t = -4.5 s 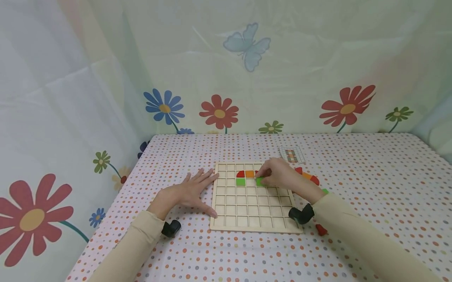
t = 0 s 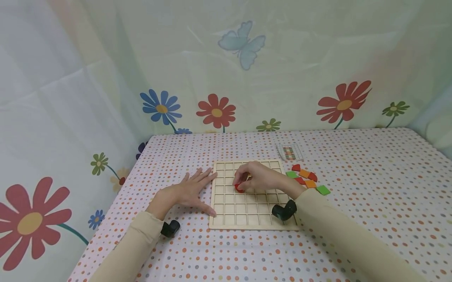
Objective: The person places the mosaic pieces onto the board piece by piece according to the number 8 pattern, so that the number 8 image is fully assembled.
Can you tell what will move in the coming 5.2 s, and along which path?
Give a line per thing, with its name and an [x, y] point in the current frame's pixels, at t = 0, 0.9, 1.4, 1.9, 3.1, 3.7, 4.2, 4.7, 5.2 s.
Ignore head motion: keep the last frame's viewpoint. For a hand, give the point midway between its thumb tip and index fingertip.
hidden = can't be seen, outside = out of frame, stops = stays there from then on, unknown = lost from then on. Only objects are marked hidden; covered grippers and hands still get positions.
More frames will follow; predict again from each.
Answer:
red quarter-circle tile: hidden hidden hidden hidden [311, 194] [311, 193] [299, 188] [286, 190] [278, 189]
right hand: [246, 188] [247, 187] [249, 186] [253, 191] [319, 197] [320, 197] [310, 196] [290, 193] [286, 195]

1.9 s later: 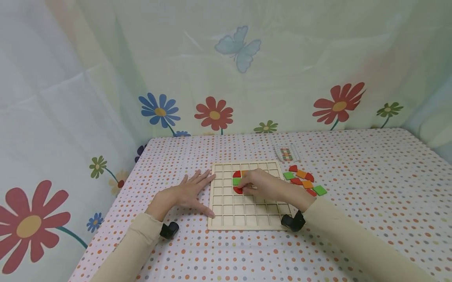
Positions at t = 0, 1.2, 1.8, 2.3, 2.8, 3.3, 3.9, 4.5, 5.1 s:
red quarter-circle tile: hidden [308, 194] [308, 193] [296, 188] [283, 190] [275, 189] [259, 186] [258, 189] [257, 190]
right hand: [251, 192] [316, 197] [316, 197] [307, 195] [287, 193] [283, 195] [269, 185] [268, 187] [266, 188]

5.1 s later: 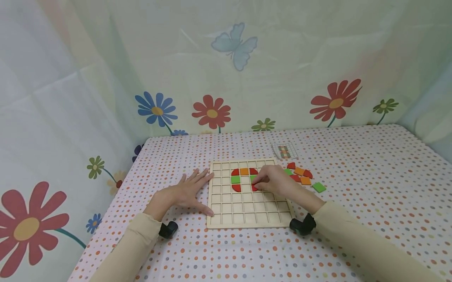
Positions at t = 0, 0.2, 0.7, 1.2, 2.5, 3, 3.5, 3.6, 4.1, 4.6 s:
orange square tile: [306, 180] [306, 180] [306, 181] [305, 182] [292, 180] [248, 183] [246, 187] stops
right hand: [264, 186] [264, 186] [292, 185] [315, 184] [300, 181] [257, 182] [255, 186] stops

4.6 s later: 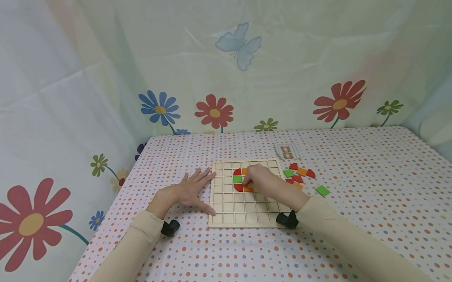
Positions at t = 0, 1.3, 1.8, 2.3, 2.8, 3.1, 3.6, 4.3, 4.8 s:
orange square tile: [302, 172] [302, 171] [301, 171] [301, 170] [288, 170] [257, 185] [249, 196] stops
right hand: [255, 186] [309, 172] [310, 171] [309, 171] [294, 169] [266, 184] [256, 194] [256, 196] [260, 196]

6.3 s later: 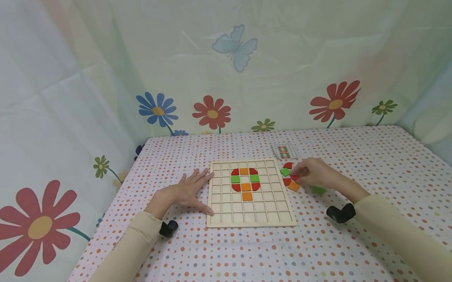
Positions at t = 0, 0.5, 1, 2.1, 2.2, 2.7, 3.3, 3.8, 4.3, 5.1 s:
red quarter-circle tile: [295, 178] [296, 178] [295, 178] [236, 194] stops
right hand: [304, 180] [304, 181] [304, 182] [245, 193] [245, 194] [245, 197] [244, 197] [244, 198] [246, 199] [292, 183]

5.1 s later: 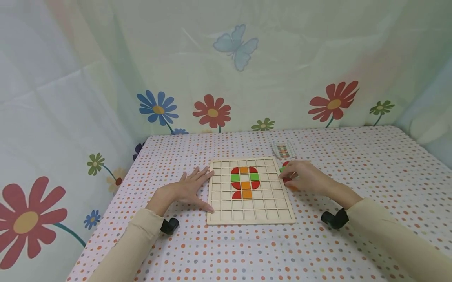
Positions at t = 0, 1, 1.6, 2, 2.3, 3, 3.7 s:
red quarter-circle tile: [287, 179] [289, 179] [289, 179] [292, 178] [293, 177] [268, 186] [256, 193]
right hand: [291, 182] [293, 183] [295, 185] [296, 184] [297, 185] [274, 191] [263, 191]

